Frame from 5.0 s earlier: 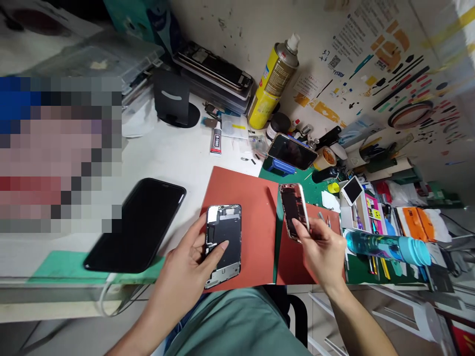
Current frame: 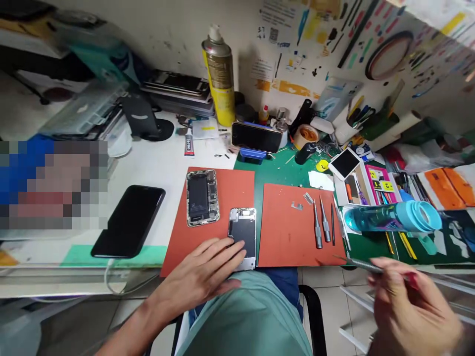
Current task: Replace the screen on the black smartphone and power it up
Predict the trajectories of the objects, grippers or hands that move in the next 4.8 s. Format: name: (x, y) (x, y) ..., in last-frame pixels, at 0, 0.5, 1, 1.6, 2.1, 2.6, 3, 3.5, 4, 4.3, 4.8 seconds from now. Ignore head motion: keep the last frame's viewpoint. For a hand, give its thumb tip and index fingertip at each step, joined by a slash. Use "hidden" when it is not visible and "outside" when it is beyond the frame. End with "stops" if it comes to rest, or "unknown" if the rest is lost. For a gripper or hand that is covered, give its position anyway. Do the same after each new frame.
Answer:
silver screwdriver with red cap: (375, 268) (288, 219) (275, 211) (268, 210) (262, 209) (260, 207) (259, 206) (259, 207) (261, 208) (271, 207) (279, 203)
left hand: (239, 274)/(244, 254) (236, 267)/(246, 257) (237, 269)/(245, 256) (238, 270)/(245, 255) (238, 270)/(246, 255) (237, 269)/(246, 256) (197, 258)/(207, 257) (196, 246)/(207, 250) (200, 244)/(209, 248) (221, 225)/(228, 224) (248, 209)/(249, 214)
right hand: (374, 263)/(378, 269) (283, 221)/(294, 203) (269, 214)/(270, 198) (267, 212)/(265, 198) (257, 211)/(255, 209) (257, 210)/(256, 207) (258, 208)/(256, 204) (259, 209)/(256, 205) (259, 211)/(258, 204) (268, 206)/(273, 201) (277, 198)/(289, 196)

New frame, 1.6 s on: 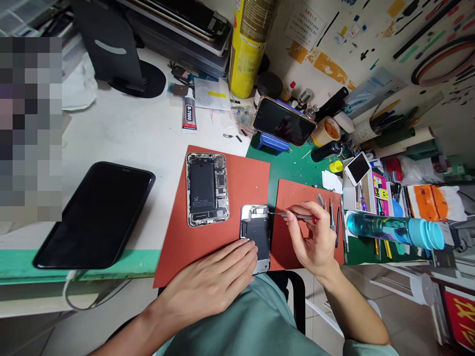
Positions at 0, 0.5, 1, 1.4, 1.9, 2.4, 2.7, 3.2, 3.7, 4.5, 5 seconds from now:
silver screwdriver with red cap: (294, 216) (288, 215) (286, 212) (286, 211) (285, 213) (288, 215) (298, 213) (306, 208) (314, 208) (302, 208) (296, 207)
left hand: (248, 275)/(257, 260) (249, 275)/(258, 260) (247, 274)/(258, 260) (210, 272)/(228, 273) (211, 258)/(225, 264) (216, 256)/(229, 261) (242, 232)/(249, 230) (269, 211)/(266, 215) (255, 185)/(255, 190) (246, 236)/(250, 236) (244, 263)/(239, 270)
right hand: (292, 218)/(298, 205) (284, 216)/(283, 216) (284, 215)/(285, 213) (286, 213)/(286, 210) (286, 215)/(287, 211) (286, 217)/(289, 211) (296, 212)/(305, 208) (306, 204)/(317, 202) (314, 205)/(325, 205) (297, 208)/(307, 206) (293, 207)/(302, 205)

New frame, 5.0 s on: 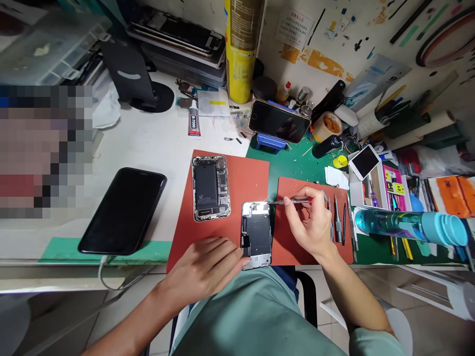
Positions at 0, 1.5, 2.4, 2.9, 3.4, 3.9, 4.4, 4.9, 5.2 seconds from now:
silver screwdriver with red cap: (291, 202) (278, 202) (297, 201) (308, 196) (309, 194) (307, 221) (330, 226) (304, 231) (304, 231)
dark gray handled screwdriver: (332, 225) (332, 225) (332, 225) (332, 225) (332, 225) (332, 225) (332, 225) (332, 225) (364, 217)
left hand: (243, 255)/(239, 262) (240, 258)/(243, 253) (262, 205)/(263, 206) unknown
right hand: (288, 201)/(296, 199) (279, 204)/(280, 203) (298, 197)/(309, 197) (308, 191)/(319, 193) (309, 190)/(319, 193) (303, 224)/(314, 229) (329, 237)/(326, 226) (330, 227)/(329, 228) (341, 229)/(337, 231)

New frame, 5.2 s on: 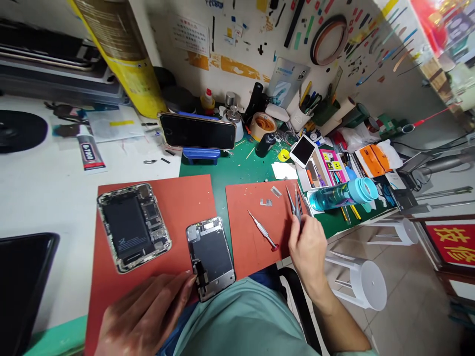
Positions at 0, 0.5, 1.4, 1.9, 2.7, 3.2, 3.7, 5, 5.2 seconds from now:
dark gray handled screwdriver: (292, 207) (295, 189) (280, 179) (225, 206) (207, 215) (200, 223) (201, 219) (195, 219) (195, 219)
left hand: (186, 277)/(191, 283) (184, 279)/(187, 287) (185, 279)/(188, 286) (191, 284)/(194, 283) stops
right hand: (295, 219)/(294, 222) (285, 193)/(285, 200) (272, 181)/(275, 190) (215, 212)/(229, 187) (203, 220)/(201, 206) (193, 224)/(194, 219) (196, 221)/(196, 215) (194, 223)/(192, 221) (194, 224)/(191, 221)

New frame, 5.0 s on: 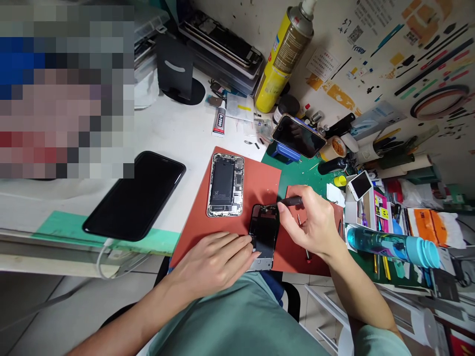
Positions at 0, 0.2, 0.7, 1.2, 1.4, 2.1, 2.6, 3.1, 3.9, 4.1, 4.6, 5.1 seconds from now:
dark gray handled screwdriver: (290, 202) (290, 201) (293, 202) (306, 200) (312, 202) (355, 234) (350, 252) (330, 241) (326, 243) stops
left hand: (253, 252)/(252, 252) (253, 251)/(252, 252) (253, 250)/(253, 251) (254, 212)/(257, 210) (263, 209)/(265, 207) unknown
right hand: (284, 204)/(285, 202) (283, 205)/(284, 201) (283, 204)/(285, 198) (301, 196)/(312, 194) (310, 194)/(319, 194) (350, 227)/(359, 230) (345, 251)/(351, 254) (326, 250)/(322, 247) (273, 213)/(272, 210) (273, 213)/(272, 210) (272, 214)/(273, 211) (272, 214)/(274, 217)

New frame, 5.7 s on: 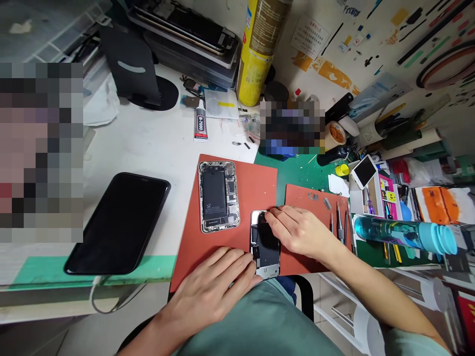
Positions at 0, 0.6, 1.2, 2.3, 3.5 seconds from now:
right hand: (274, 221)/(266, 216) (271, 221)/(266, 215) (268, 210)/(259, 211) (268, 214)/(261, 220) (276, 222)/(278, 220)

